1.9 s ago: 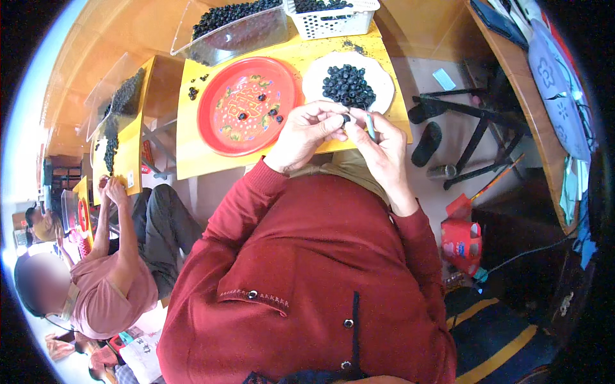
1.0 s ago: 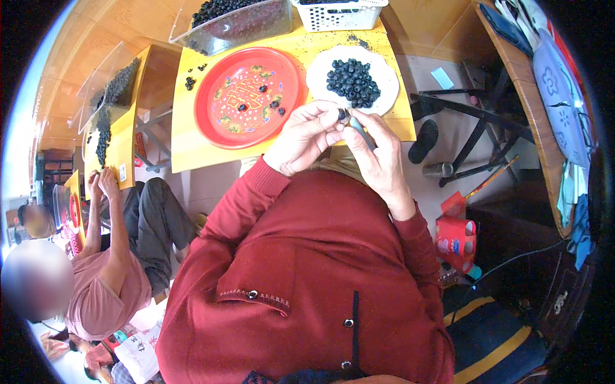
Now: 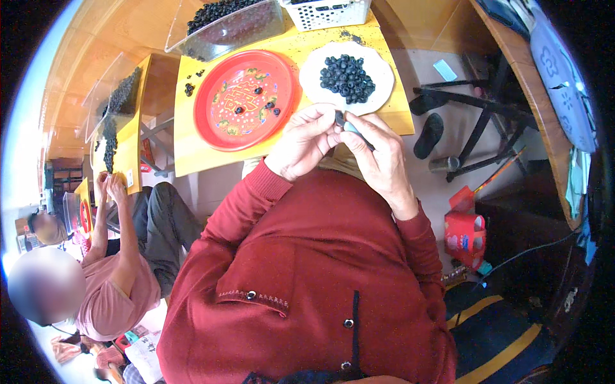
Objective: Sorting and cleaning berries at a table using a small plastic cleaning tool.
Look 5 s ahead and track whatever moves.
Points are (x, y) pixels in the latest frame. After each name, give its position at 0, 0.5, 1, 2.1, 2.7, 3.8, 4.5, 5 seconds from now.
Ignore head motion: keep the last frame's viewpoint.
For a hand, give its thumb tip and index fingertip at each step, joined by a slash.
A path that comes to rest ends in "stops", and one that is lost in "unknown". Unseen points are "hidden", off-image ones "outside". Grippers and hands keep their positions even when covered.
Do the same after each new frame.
small teal-handled cleaning tool: (351, 128) (378, 115) (372, 117) (396, 125) (389, 121) (366, 116) (358, 123) (362, 129)
dark round berry: (338, 116) (337, 127) (331, 119) hidden hidden (283, 99) stops
dark round berry: hidden hidden hidden hidden (339, 91) (336, 100) (343, 111) (345, 121)
left hand: (326, 113)/(337, 111) (327, 121)/(337, 119) (318, 114)/(327, 117) (332, 95)/(332, 86) (336, 97)/(340, 87) (322, 102)/(332, 93) (332, 112)/(339, 105) (334, 120)/(341, 117)
right hand: (349, 133)/(349, 116) (375, 122)/(376, 109) (371, 125)/(370, 112) (395, 131)/(394, 122) (387, 126)/(384, 120) (363, 123)/(362, 113) (357, 129)/(358, 116) (364, 135)/(360, 122)

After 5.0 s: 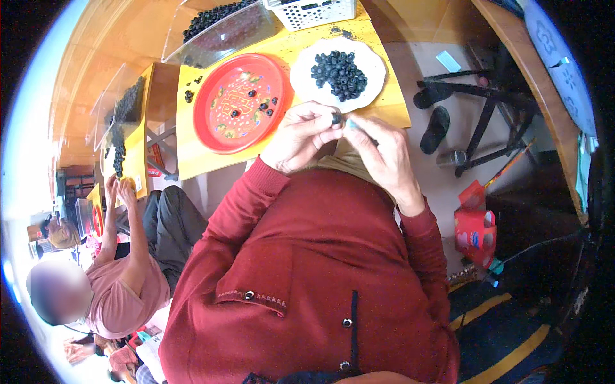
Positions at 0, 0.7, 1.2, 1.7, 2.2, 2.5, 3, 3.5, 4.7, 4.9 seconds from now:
small teal-handled cleaning tool: (352, 125) (368, 126) (373, 123) (387, 124) (397, 132) (405, 135) (406, 134) (400, 128) (362, 103) (359, 106)
dark round berry: (336, 118) (349, 123) (347, 128) (275, 101) (263, 102) (257, 102) stops
dark round berry: hidden hidden hidden hidden hidden hidden (341, 94) (305, 86) (278, 104) (279, 104)
left hand: (323, 117)/(330, 114) (337, 125)/(342, 120) (338, 128)/(344, 121) (272, 106)/(271, 104) (305, 101)/(304, 93) (339, 95)/(342, 85) (334, 99)/(339, 93) (305, 95)/(307, 89) (276, 111)/(275, 104) (276, 110)/(277, 104)
right hand: (353, 131)/(350, 118) (354, 129)/(354, 110) (358, 125)/(349, 122) (372, 124)/(368, 119) (384, 131)/(379, 126) (392, 133)/(388, 128) (393, 132)/(389, 127) (387, 128)/(384, 122) (355, 102)/(356, 90) (351, 106)/(354, 95)

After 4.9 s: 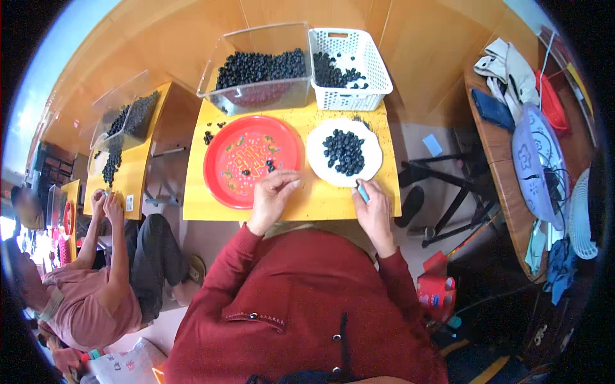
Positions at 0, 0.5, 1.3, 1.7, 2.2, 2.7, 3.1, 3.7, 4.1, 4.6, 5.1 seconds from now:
small teal-handled cleaning tool: (362, 192) (361, 196) (343, 195) (350, 202) (357, 199) (356, 193) (359, 195) (358, 201) (359, 201) (354, 199) (363, 184)
dark round berry: (300, 179) (297, 176) (327, 188) (335, 194) (340, 189) (338, 184) (344, 187) (344, 192) (344, 193) (343, 193) (328, 165)
left hand: (296, 183)/(297, 177) (291, 176)/(293, 172) (317, 184)/(322, 184) (325, 190)/(332, 190) (331, 185)/(339, 183) (331, 179)/(340, 183) (336, 181)/(344, 183) (339, 189)/(345, 187) (339, 192)/(342, 189) (335, 193)/(336, 187) (321, 167)/(320, 159)
right hand: (356, 192)/(360, 182) (353, 194)/(356, 185) (324, 193)/(329, 181) (329, 199)/(337, 186) (336, 195)/(342, 180) (338, 190)/(341, 178) (341, 191)/(346, 182) (342, 197)/(346, 184) (341, 198)/(347, 188) (338, 198)/(341, 186) (343, 180)/(348, 171)

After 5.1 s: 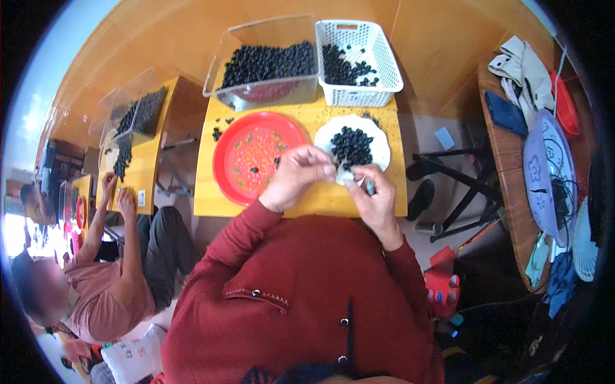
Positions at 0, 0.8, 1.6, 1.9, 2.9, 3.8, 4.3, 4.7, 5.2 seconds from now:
small teal-handled cleaning tool: (370, 186) (366, 180) (365, 185) (353, 175) (340, 174) (346, 178) (367, 168) (362, 176) (363, 177)
dark round berry: (335, 167) (307, 141) (300, 145) (308, 149) (329, 162) (334, 166) (346, 189) (344, 177) (342, 193)
left hand: (328, 169)/(327, 161) (304, 152)/(301, 135) (289, 147)/(295, 137) (298, 151)/(304, 142) (318, 163)/(325, 157) (322, 168)/(331, 161) (335, 182)/(343, 180) (334, 177)/(341, 172) (333, 191)/(340, 188)
right hand: (350, 182)/(355, 173) (346, 176)/(348, 173) (347, 180)/(348, 179) (345, 177)/(347, 167) (339, 177)/(340, 163) (345, 183)/(348, 167) (368, 173)/(368, 162) (363, 182)/(361, 169) (356, 179)/(351, 176)

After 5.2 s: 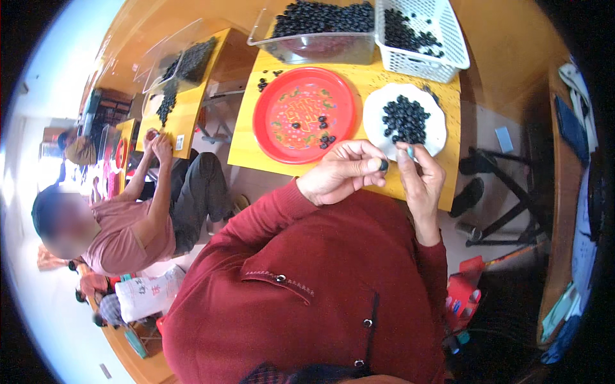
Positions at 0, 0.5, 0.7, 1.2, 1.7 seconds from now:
small teal-handled cleaning tool: (410, 153) (409, 157) (411, 163) (418, 174) (420, 182)
dark round berry: (382, 165) (248, 95) (259, 95) (261, 90) hidden
left hand: (372, 161)/(381, 159) (247, 97)/(245, 95) (256, 96)/(253, 96) (257, 92)/(256, 91) (342, 106)/(342, 96)
right hand: (401, 153)/(397, 149) (401, 158)/(399, 166) (402, 164)/(400, 163) (408, 174)/(408, 168) (412, 182)/(413, 176)

